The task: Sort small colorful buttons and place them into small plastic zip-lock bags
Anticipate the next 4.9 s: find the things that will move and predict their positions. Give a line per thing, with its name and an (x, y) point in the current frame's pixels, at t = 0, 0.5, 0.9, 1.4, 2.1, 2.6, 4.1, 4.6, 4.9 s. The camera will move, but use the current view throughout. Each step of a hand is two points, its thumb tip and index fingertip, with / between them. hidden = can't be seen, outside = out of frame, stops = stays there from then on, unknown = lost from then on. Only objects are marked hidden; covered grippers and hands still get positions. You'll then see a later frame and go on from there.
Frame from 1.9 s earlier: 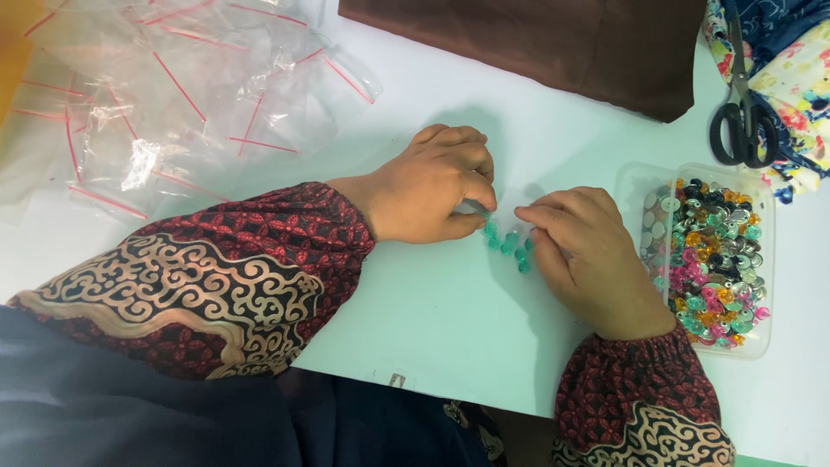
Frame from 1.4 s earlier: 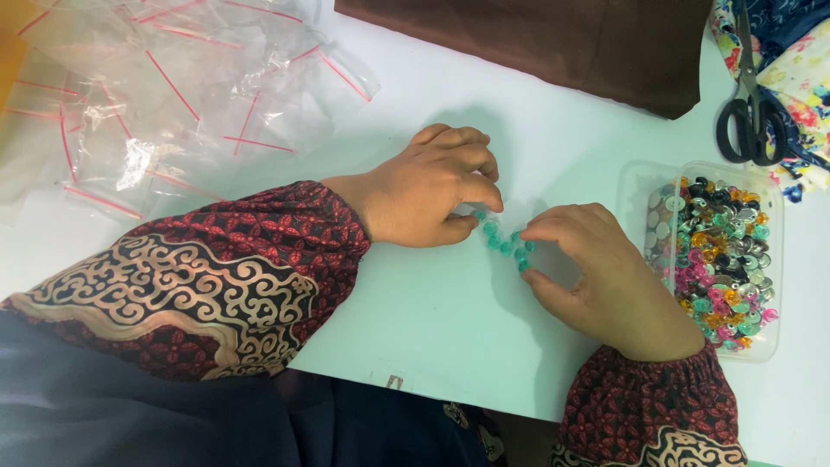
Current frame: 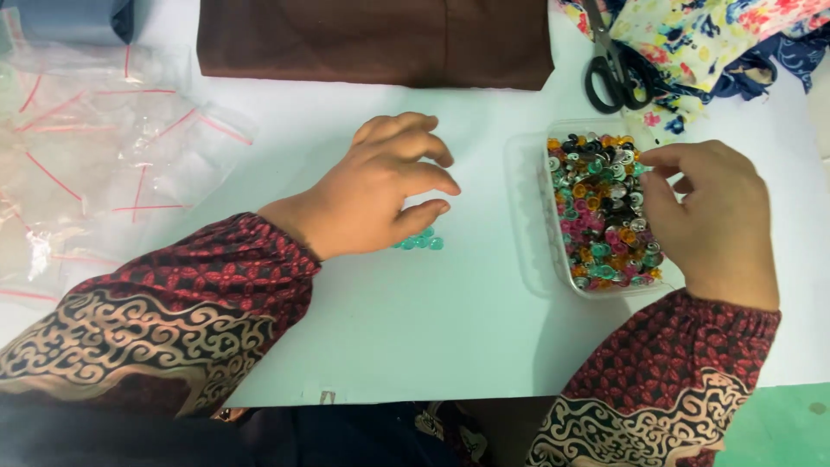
cluster of teal buttons: (420, 241) (420, 241) (420, 241) (420, 241) (420, 241) (420, 241) (407, 236) (399, 237) (390, 236)
translucent teal button: hidden hidden hidden (590, 164) (455, 192) (368, 229) (368, 239) stops
translucent teal button: hidden hidden hidden hidden (575, 157) (385, 230) hidden hidden hidden
left hand: (443, 208)/(451, 199) (587, 162)/(593, 174) (574, 157)/(586, 166) (582, 166)/(591, 167) (454, 202)/(458, 192) (363, 234)/(364, 225) (361, 254)/(380, 222) stops
right hand: (654, 176)/(639, 157) (610, 186)/(613, 185) (617, 188)/(617, 186) (611, 185)/(610, 168) (584, 166)/(582, 155) (389, 229)/(382, 224) (432, 245)/(407, 220) (427, 246)/(399, 224) (439, 225)/(415, 213)

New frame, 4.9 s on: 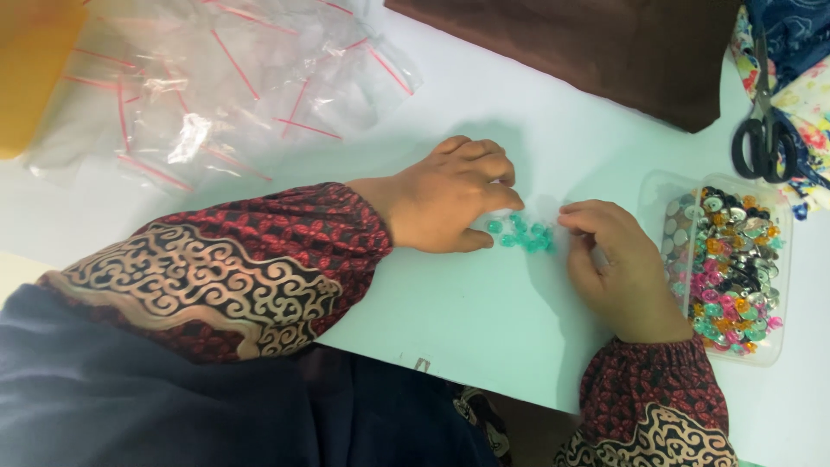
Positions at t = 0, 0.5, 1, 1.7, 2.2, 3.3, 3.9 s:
small clear zip-lock bag: (373, 82) (373, 82) (373, 82) (311, 63) (765, 78) (697, 102) (747, 96)
left hand: (487, 239)/(516, 211) (484, 251)/(507, 252) (221, 323)/(217, 268) (216, 319)/(214, 283) unknown
right hand: (580, 237)/(563, 219) (553, 253)/(532, 242) (332, 216)/(322, 215) (278, 70)/(272, 71) unknown

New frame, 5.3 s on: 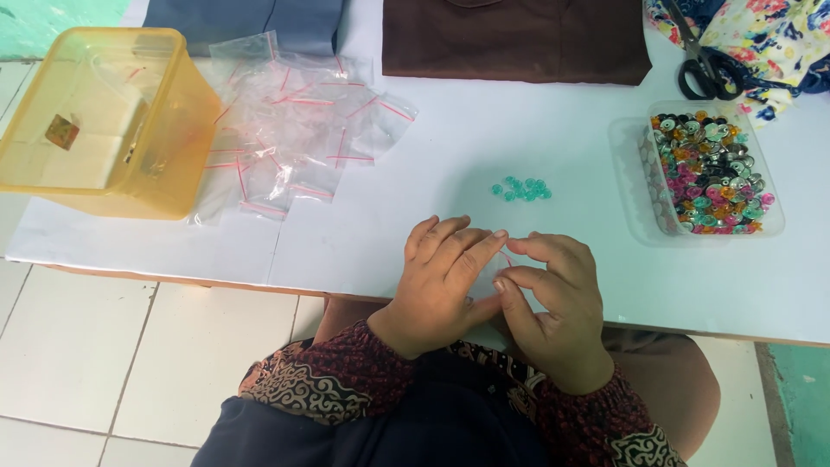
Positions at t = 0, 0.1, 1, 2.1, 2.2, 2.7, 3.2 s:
small clear zip-lock bag: (501, 266) (501, 267) (474, 264) (486, 293) (484, 298) (447, 272) (460, 268)
translucent teal button: hidden hidden (544, 195) (495, 287) (471, 299) hidden hidden
translucent teal button: hidden hidden hidden (498, 201) (498, 201) (524, 200) (525, 222)
left hand: (510, 280)/(500, 236) (506, 276)/(501, 235) (495, 280)/(492, 236) (504, 320)/(503, 263) (501, 322)/(500, 261) (476, 304)/(470, 240) (487, 299)/(478, 239)
right hand: (506, 275)/(501, 277) (499, 273)/(493, 274) (538, 204)/(544, 179) (512, 291)/(506, 271) (530, 284)/(528, 264) (531, 211)/(530, 198) (532, 224)/(519, 217)

